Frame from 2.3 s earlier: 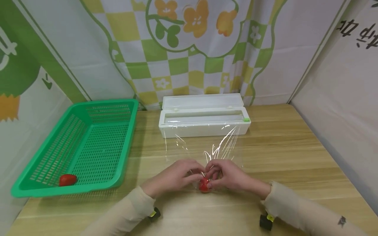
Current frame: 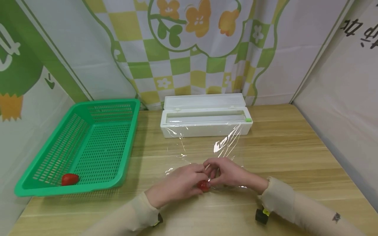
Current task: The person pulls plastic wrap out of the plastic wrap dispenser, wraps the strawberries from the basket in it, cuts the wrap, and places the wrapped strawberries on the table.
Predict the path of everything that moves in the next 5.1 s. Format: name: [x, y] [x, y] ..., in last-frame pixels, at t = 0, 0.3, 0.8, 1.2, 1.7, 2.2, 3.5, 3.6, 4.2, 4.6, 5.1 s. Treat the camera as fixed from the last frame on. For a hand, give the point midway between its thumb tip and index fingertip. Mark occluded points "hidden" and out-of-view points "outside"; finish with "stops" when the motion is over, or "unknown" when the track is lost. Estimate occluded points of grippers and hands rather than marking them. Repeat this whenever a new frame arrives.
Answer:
red strawberry: [204, 186] [204, 185] [203, 185] [203, 180] [203, 177] [203, 173] [203, 168] [203, 168] [203, 163] [202, 162] [203, 158]
clear plastic wrap sheet: [204, 152] [204, 153] [205, 153] [205, 152] [204, 150] [204, 148] [205, 147] [205, 146] [204, 143] stops
left hand: [201, 186] [201, 185] [200, 185] [199, 181] [199, 174] [199, 169] [199, 168] [199, 167] [195, 161] [196, 163] [199, 158]
right hand: [199, 176] [202, 174] [205, 182] [203, 182] [200, 177] [197, 173] [202, 163] [201, 164] [199, 162] [199, 161] [201, 156]

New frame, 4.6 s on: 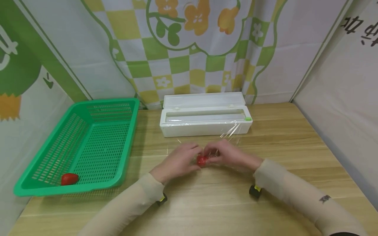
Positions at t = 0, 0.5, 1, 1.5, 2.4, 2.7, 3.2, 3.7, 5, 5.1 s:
red strawberry: [202, 161] [202, 158] [202, 154] [202, 152] [200, 148] stops
clear plastic wrap sheet: [203, 142] [204, 139] [203, 137] [203, 136] [202, 135] [203, 134] [205, 134] [207, 140] [212, 142] [212, 142]
left hand: [196, 162] [198, 157] [196, 153] [197, 153] [192, 147] [189, 147] [196, 150] stops
right hand: [199, 160] [201, 156] [198, 154] [199, 152] [194, 147] [195, 147] [196, 146] [212, 149] [236, 135] [237, 131]

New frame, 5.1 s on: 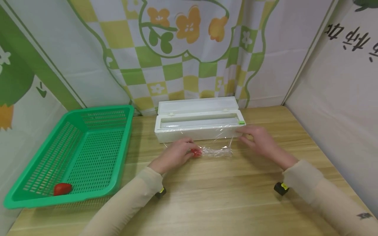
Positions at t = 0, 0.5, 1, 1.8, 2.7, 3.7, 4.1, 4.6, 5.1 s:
green slide cutter: [242, 123] [242, 123] [242, 123] [242, 123] [240, 124] [232, 124] [209, 124] [173, 127] [160, 128]
left hand: [192, 152] [192, 151] [190, 148] [221, 124] [234, 125] [223, 124] [198, 123] [165, 125] [151, 125]

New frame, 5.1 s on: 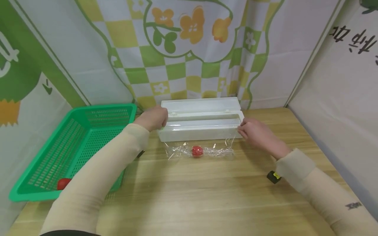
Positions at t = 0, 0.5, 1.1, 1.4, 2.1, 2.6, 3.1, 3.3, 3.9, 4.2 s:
red strawberry: [197, 151] [197, 151] [197, 151] [199, 151] [198, 152] [199, 157] [200, 159] [201, 160] [203, 164] [202, 166]
clear plastic wrap sheet: [202, 147] [202, 147] [202, 147] [209, 148] [208, 148] [207, 153] [208, 155] [209, 156] [206, 156] [204, 157]
left hand: [154, 124] [158, 120] [193, 141] [197, 150] [193, 152] [194, 159] [196, 160] [197, 160] [197, 164] [196, 166]
right hand: [232, 131] [233, 132] [233, 132] [233, 131] [233, 129] [233, 128] [215, 151] [207, 161] [199, 165] [197, 167]

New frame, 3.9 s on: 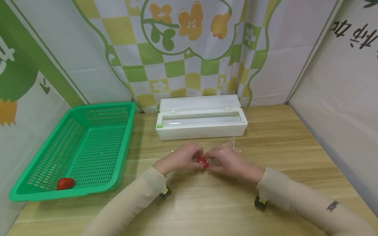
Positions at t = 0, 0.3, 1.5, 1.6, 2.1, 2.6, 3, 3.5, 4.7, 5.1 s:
red strawberry: [203, 162] [202, 164] [201, 165] [201, 166] [201, 162] [200, 163] [200, 161] [200, 158] [200, 148] [202, 150]
clear plastic wrap sheet: [206, 154] [204, 156] [202, 161] [202, 162] [203, 161] [201, 162] [202, 161] [204, 158] [207, 148] [209, 148]
left hand: [198, 162] [196, 164] [196, 164] [196, 165] [196, 164] [195, 163] [195, 161] [195, 156] [199, 148] [204, 151]
right hand: [199, 163] [198, 165] [198, 164] [198, 164] [199, 162] [198, 163] [198, 161] [198, 159] [200, 151] [201, 148]

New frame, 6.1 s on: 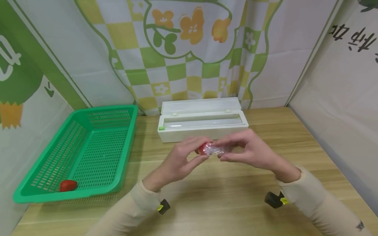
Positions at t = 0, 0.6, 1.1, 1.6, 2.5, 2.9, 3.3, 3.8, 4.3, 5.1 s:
clear plastic wrap sheet: [212, 149] [210, 148] [210, 150] [214, 150] [216, 153] [215, 152] [217, 152] [220, 154] [221, 157] [222, 162]

